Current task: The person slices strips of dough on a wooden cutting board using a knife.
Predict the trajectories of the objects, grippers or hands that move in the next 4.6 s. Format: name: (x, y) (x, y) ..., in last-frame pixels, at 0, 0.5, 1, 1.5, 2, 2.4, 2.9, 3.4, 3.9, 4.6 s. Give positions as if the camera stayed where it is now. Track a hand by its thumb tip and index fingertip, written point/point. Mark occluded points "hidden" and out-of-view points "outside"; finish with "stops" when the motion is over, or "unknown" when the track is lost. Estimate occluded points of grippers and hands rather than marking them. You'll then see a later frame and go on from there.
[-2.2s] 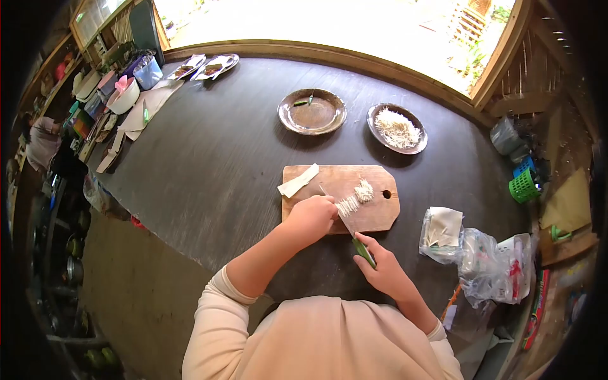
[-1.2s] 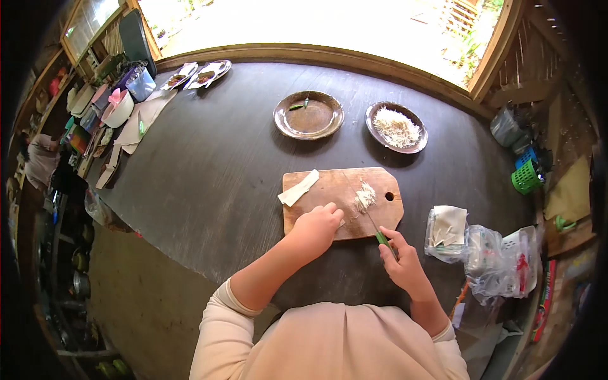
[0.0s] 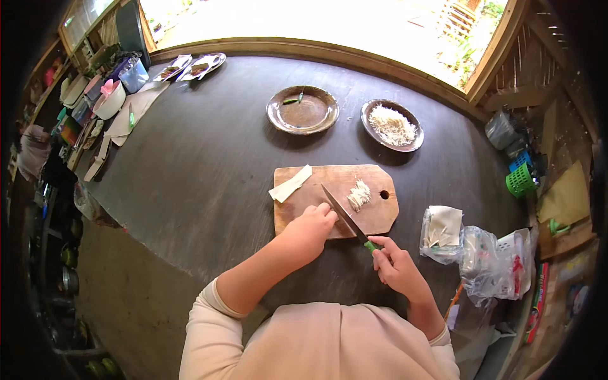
green-handled kitchen knife: (352, 224) (355, 223) (365, 222) (358, 233) (359, 230) (356, 226) (354, 225) (357, 231) (353, 224) (355, 226)
left hand: (317, 232)/(330, 221) (329, 228)/(337, 217) (333, 225)/(339, 212) (327, 231)/(338, 221) (328, 231)/(340, 220) (329, 230)/(340, 220) (329, 231)/(338, 221) stops
right hand: (377, 251)/(369, 238) (378, 254)/(374, 239) (381, 252)/(379, 232) (369, 254)/(367, 240) (368, 256)/(367, 242) (365, 248)/(363, 234) (365, 246)/(362, 232) (368, 250)/(365, 238) (364, 244)/(361, 230) (364, 246)/(361, 235)

